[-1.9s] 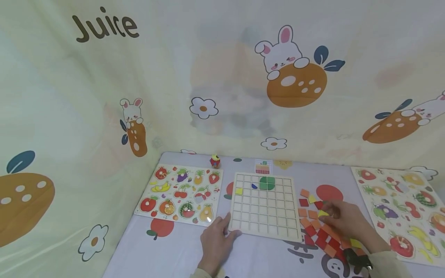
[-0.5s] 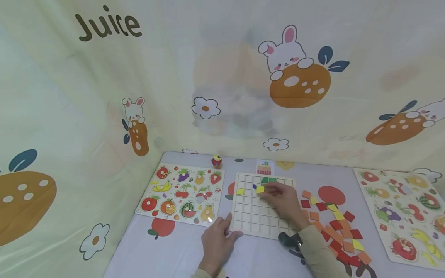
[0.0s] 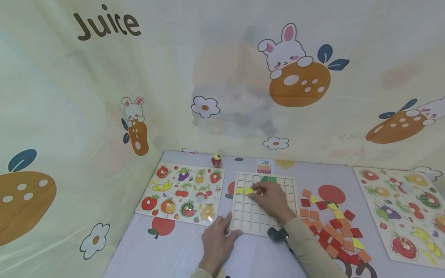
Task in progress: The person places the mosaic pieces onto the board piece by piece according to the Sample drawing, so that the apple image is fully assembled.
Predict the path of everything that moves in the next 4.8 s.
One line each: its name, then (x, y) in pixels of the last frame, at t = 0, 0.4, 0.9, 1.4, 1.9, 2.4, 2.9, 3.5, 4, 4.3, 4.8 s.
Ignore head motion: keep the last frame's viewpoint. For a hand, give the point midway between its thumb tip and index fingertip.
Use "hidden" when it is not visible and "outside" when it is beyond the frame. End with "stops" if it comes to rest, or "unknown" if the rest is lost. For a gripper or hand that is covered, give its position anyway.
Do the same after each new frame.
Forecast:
yellow square mosaic tile: (314, 199) (314, 199) (314, 199) (315, 199) (315, 198) (316, 193) (307, 193) (298, 186) (279, 183) (265, 187) (257, 191)
right hand: (257, 190) (256, 190) (278, 187) (316, 197) (316, 199) (316, 193) (306, 190) (300, 182) (283, 181) (269, 185) (262, 190)

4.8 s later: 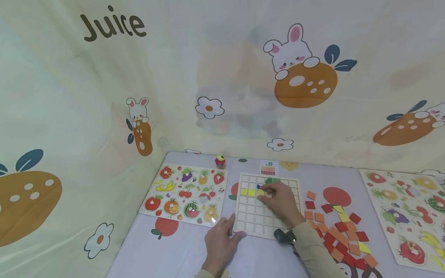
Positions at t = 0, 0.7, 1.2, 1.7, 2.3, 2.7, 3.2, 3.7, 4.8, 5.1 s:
yellow square mosaic tile: (338, 208) (338, 208) (338, 208) (338, 207) (338, 207) (335, 204) (303, 192) (271, 194) stops
right hand: (266, 191) (266, 193) (268, 190) (328, 195) (342, 206) (338, 192) (306, 189) (278, 192) (276, 194) (283, 191)

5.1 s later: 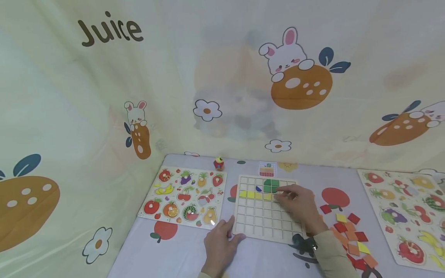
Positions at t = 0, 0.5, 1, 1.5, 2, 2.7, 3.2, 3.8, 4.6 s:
yellow square mosaic tile: (341, 218) (341, 217) (341, 217) (341, 216) (329, 200) (283, 195) (276, 198) stops
right hand: (282, 192) (335, 208) (342, 214) (339, 214) (327, 196) (288, 192) (283, 196) (283, 196) (358, 231)

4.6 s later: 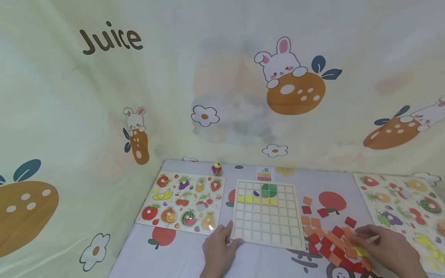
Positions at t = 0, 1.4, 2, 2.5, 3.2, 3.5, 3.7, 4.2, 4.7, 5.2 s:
yellow square mosaic tile: (361, 252) hidden (327, 206) (293, 195) (283, 202) stops

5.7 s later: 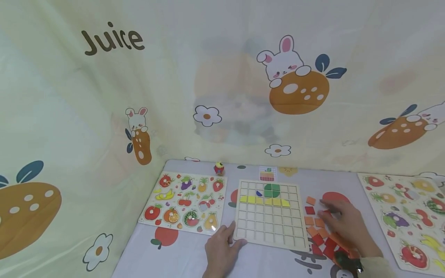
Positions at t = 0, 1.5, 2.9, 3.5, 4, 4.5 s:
orange square mosaic tile: (311, 201) (301, 196) (286, 210) stops
right hand: (321, 204) (306, 193) (290, 207) (294, 204) (315, 217) (312, 218)

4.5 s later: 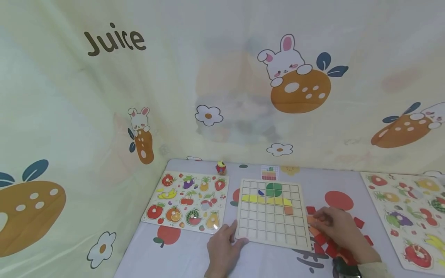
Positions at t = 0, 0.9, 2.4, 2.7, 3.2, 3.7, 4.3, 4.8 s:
orange square mosaic tile: (311, 219) (311, 221) (290, 218) stops
right hand: (314, 217) (313, 216) (293, 215) (292, 215) (293, 215) (310, 215) (315, 225) (316, 220)

